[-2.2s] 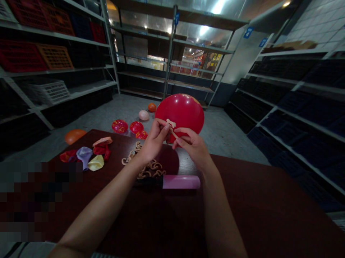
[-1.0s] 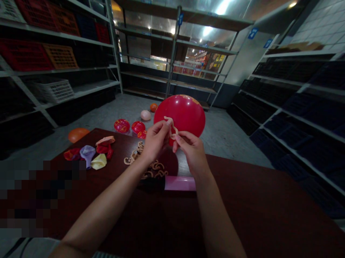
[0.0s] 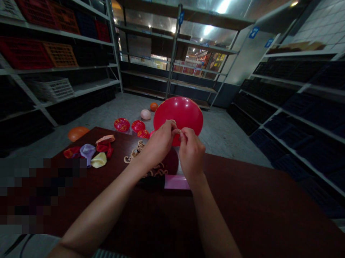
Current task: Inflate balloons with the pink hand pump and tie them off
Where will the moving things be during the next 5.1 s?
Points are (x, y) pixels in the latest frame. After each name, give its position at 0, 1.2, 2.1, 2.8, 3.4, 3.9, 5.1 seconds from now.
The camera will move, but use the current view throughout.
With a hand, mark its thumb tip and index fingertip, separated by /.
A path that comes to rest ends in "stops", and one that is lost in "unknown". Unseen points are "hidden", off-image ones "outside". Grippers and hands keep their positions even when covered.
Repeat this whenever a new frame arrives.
red balloon with gold print: (179, 116) (180, 108) (198, 116) (201, 115) (198, 115) (191, 111) (153, 133)
beige balloon tie: (175, 128) (184, 122) (170, 126) (174, 125) (166, 128) (174, 128) hidden
left hand: (176, 129)/(177, 132) (182, 134)/(187, 133) (169, 114)/(165, 124) (178, 124)/(164, 119) (164, 115)/(153, 118) (173, 121)/(160, 123) unknown
right hand: (182, 133)/(177, 133) (183, 133)/(179, 131) (176, 136)/(171, 136) (179, 135)/(176, 135) (173, 140)/(169, 139) (185, 138)/(179, 136) unknown

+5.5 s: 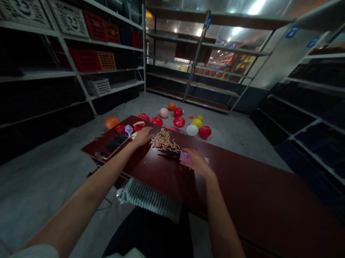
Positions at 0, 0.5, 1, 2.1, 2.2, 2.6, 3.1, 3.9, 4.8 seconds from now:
pink hand pump: (184, 156) (185, 157) (186, 158) (196, 154) (196, 154) (194, 155) (185, 162) stops
red Hello Kitty balloon: (138, 128) (140, 131) (159, 135) (186, 141) (188, 140) (181, 136) (166, 127) (168, 129) (169, 131)
left hand: (152, 135)/(153, 129) (148, 140)/(148, 139) (161, 129)/(162, 131) (185, 150)/(183, 151) (186, 153)/(183, 156) (175, 132)/(176, 134) (164, 125)/(167, 125) (170, 127)/(171, 130) (173, 130)/(176, 133)
right hand: (183, 161)/(182, 150) (182, 161)/(181, 154) (184, 147)/(180, 149) (200, 143)/(190, 143) (201, 143)/(190, 143) (198, 143)/(190, 143) (184, 149)/(174, 158) (185, 150)/(176, 155) (186, 149)/(176, 153)

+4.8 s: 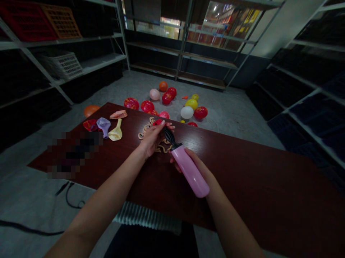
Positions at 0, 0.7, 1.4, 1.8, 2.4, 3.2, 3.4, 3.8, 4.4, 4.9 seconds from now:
pink hand pump: (187, 166) (188, 165) (187, 166) (184, 166) (171, 161) (166, 149) (165, 148) (168, 147) (171, 148) (176, 146)
red Hello Kitty balloon: (158, 123) (160, 124) (159, 123) (163, 122) (141, 126) (129, 125) (128, 129) (132, 126) (114, 126) (93, 124)
left hand: (165, 121)/(169, 125) (168, 122)/(174, 128) (166, 120)/(175, 126) (170, 123)/(180, 126) (147, 112)/(154, 122) (137, 110)/(144, 126) (133, 112)/(141, 123) (142, 111)/(147, 124) (122, 114)/(128, 123) (109, 113)/(118, 126)
right hand: (184, 147)/(171, 152) (185, 146)/(171, 153) (184, 146)/(171, 152) (183, 146)/(172, 151) (169, 164)/(165, 151) (166, 159)/(172, 135) (166, 158)/(170, 136) (170, 155)/(173, 140) (177, 153)/(177, 140) (183, 152)/(183, 140)

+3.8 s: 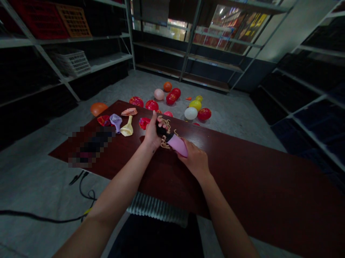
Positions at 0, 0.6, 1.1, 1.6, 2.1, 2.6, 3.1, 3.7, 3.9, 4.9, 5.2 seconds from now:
pink hand pump: (177, 144) (179, 145) (184, 144) (184, 146) (177, 144) (181, 143) (193, 145) (181, 146) (178, 142) (194, 144) (189, 144)
red Hello Kitty balloon: (144, 123) (126, 122) (109, 119) (125, 120) (132, 122) (115, 123) (118, 116) (137, 120) (129, 118) (107, 113) (126, 117)
left hand: (154, 109)/(158, 121) (134, 111)/(140, 120) (123, 109)/(131, 122) (144, 114)/(145, 127) (143, 113)/(152, 129) (130, 113)/(136, 125) (137, 110)/(139, 124) (156, 118)/(156, 132) (149, 116)/(150, 128) (123, 102)/(136, 121) (145, 111)/(152, 126)
right hand: (178, 152)/(181, 138) (184, 151)/(184, 138) (190, 150)/(190, 139) (189, 152)/(188, 139) (180, 151)/(182, 137) (187, 148)/(186, 135) (196, 151)/(196, 138) (185, 153)/(186, 139) (183, 149)/(184, 136) (197, 150)/(199, 137) (192, 150)/(194, 136)

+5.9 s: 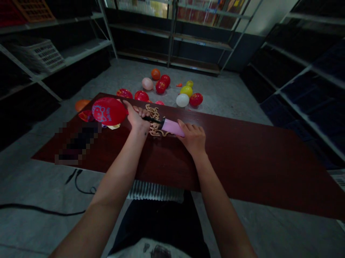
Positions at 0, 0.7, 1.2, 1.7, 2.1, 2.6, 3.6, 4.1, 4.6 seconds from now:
pink hand pump: (172, 127) (183, 130) (173, 130) (172, 128) (182, 128) (177, 131) (184, 128) (186, 129) (176, 130)
red Hello Kitty balloon: (109, 111) (86, 112) (115, 107) (106, 111) (79, 112) (97, 104) (92, 114) (98, 115) (115, 107)
left hand: (123, 97)/(136, 113) (110, 101)/(119, 112) (138, 101)/(144, 118) (132, 105)/(134, 114) (110, 99)/(114, 112) (126, 97)/(134, 115) (121, 104)/(123, 113) (121, 102)/(129, 115) (139, 102)/(148, 119)
right hand: (178, 133)/(179, 121) (188, 134)/(188, 122) (176, 136)/(179, 123) (179, 133)/(179, 122) (188, 132)/(189, 122) (180, 137)/(183, 126) (191, 132)/(193, 122) (190, 132)/(193, 124) (180, 136)/(183, 127)

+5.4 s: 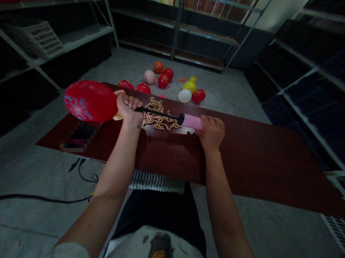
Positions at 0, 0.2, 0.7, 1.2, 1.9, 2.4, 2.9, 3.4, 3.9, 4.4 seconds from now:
pink hand pump: (191, 122) (190, 124) (181, 126) (180, 122) (194, 124) (179, 125) (179, 121) (193, 121) (185, 125) (178, 124)
red Hello Kitty balloon: (91, 101) (90, 98) (119, 90) (106, 93) (92, 97) (115, 93) (107, 96) (84, 101) (95, 97) (114, 93)
left hand: (122, 91)/(126, 104) (119, 89)/(127, 103) (147, 93)/(154, 112) (139, 95)/(143, 108) (125, 91)/(130, 106) (146, 94)/(152, 112) (139, 95)/(142, 108) (123, 93)/(125, 104) (128, 92)/(134, 107) (146, 93)/(149, 111)
right hand: (198, 126)/(200, 117) (194, 127)/(198, 120) (184, 131)/(188, 126) (186, 126)/(189, 117) (197, 126)/(201, 122) (182, 130)/(187, 128) (187, 123)/(188, 118) (198, 123)/(200, 116) (187, 128)/(192, 124) (182, 129)/(185, 124)

